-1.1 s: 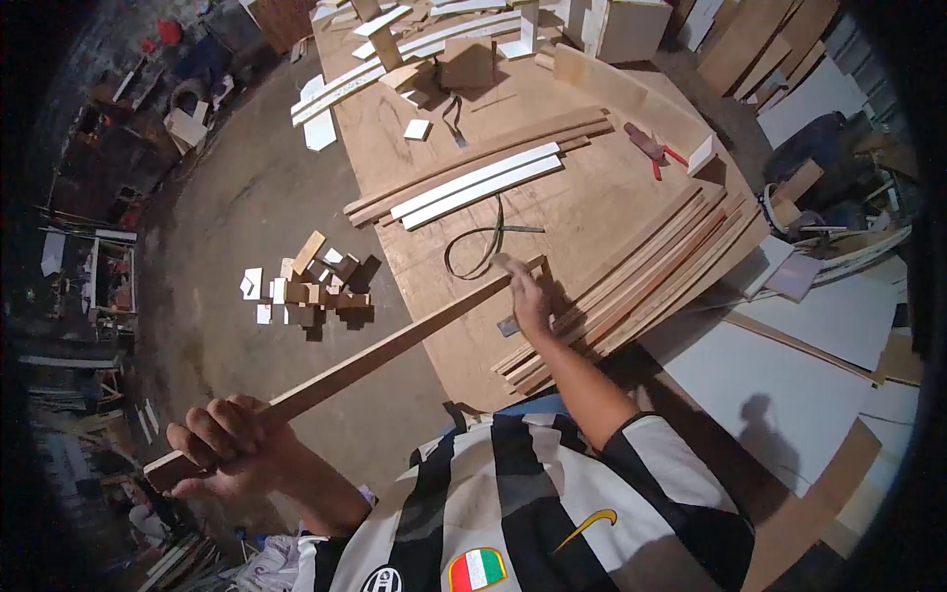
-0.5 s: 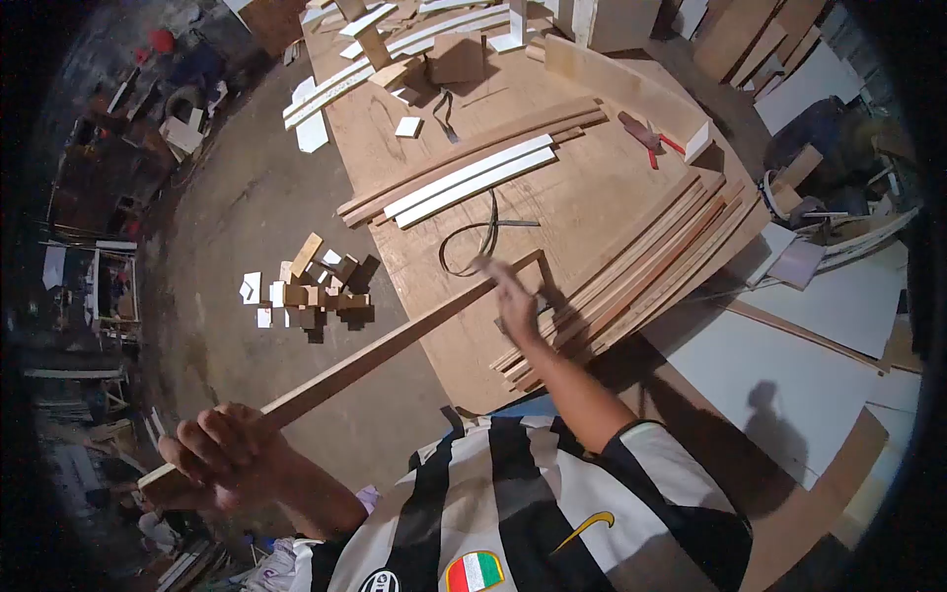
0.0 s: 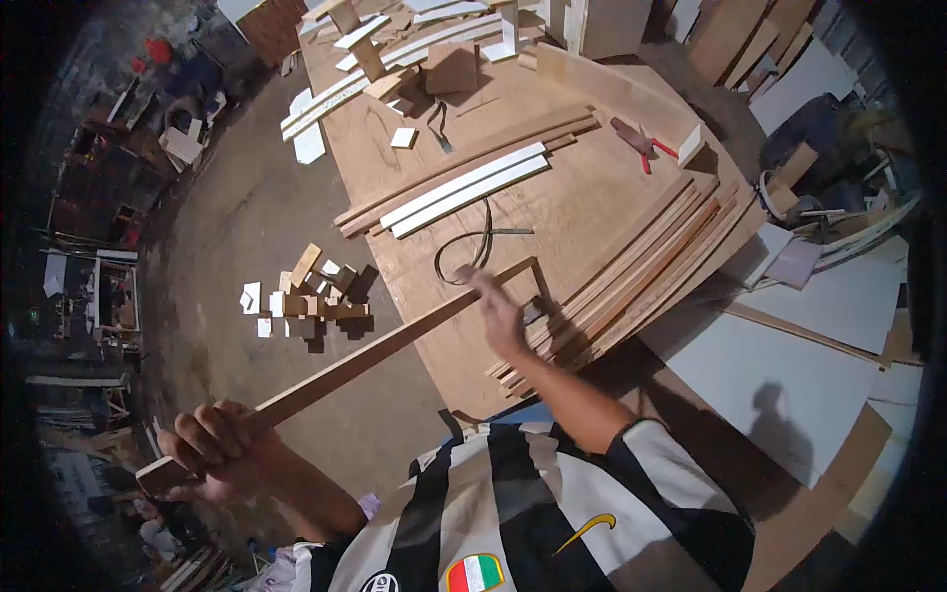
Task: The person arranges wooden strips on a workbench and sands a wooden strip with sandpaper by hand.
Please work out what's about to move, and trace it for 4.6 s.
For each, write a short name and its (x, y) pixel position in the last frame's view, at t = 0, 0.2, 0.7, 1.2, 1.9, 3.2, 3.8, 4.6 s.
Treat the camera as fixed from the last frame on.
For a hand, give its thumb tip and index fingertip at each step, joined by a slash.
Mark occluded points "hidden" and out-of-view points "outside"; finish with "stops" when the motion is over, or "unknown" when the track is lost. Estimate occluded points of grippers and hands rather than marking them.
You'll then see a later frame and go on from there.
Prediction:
long wooden strip: (343, 370) (346, 372) (354, 365) (357, 361) (356, 359) (353, 378) (359, 394) (368, 394)
small piece of sandpaper: (466, 275) (495, 261) (467, 272) (510, 258) (520, 252) (483, 275) (483, 281) (458, 302)
left hand: (159, 499)/(200, 466) (161, 502)/(197, 464) (156, 491)/(198, 463) (156, 492)/(194, 465) (150, 489)/(191, 461) (162, 500)/(216, 479) (175, 522)/(229, 502) (177, 530)/(234, 502)
right hand: (484, 296)/(472, 277) (506, 282)/(503, 265) (489, 291)/(482, 274) (520, 270)/(511, 256) (526, 268)/(521, 254) (501, 297)/(487, 282) (503, 302)/(492, 286) (476, 337)/(465, 314)

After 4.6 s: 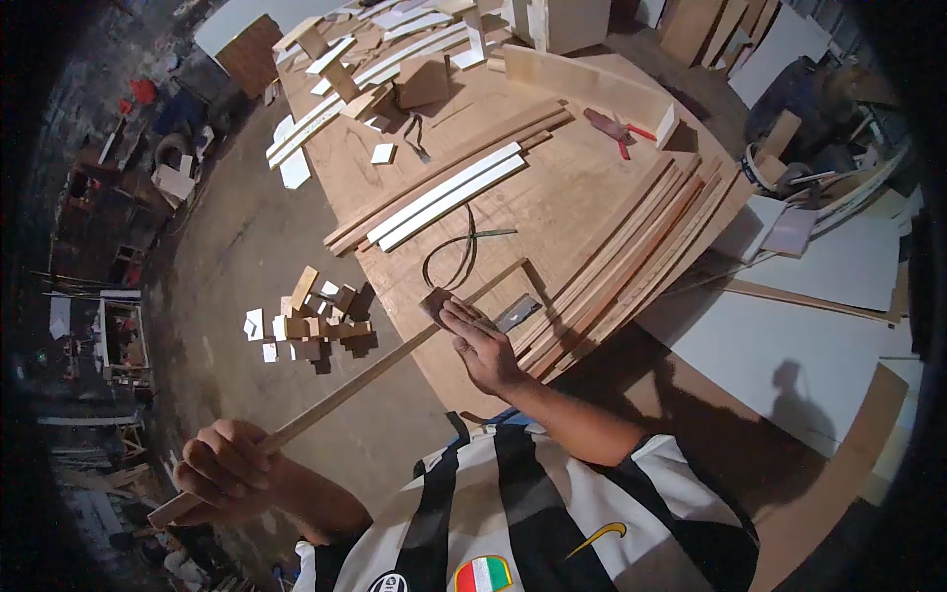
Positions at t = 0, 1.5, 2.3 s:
small piece of sandpaper: (436, 303) (464, 292) (445, 309)
left hand: (173, 523)/(224, 496) (184, 469)/(225, 488) (189, 476)/(228, 493)
right hand: (459, 336)/(444, 314) (484, 310)/(472, 294) (471, 338)/(458, 316)

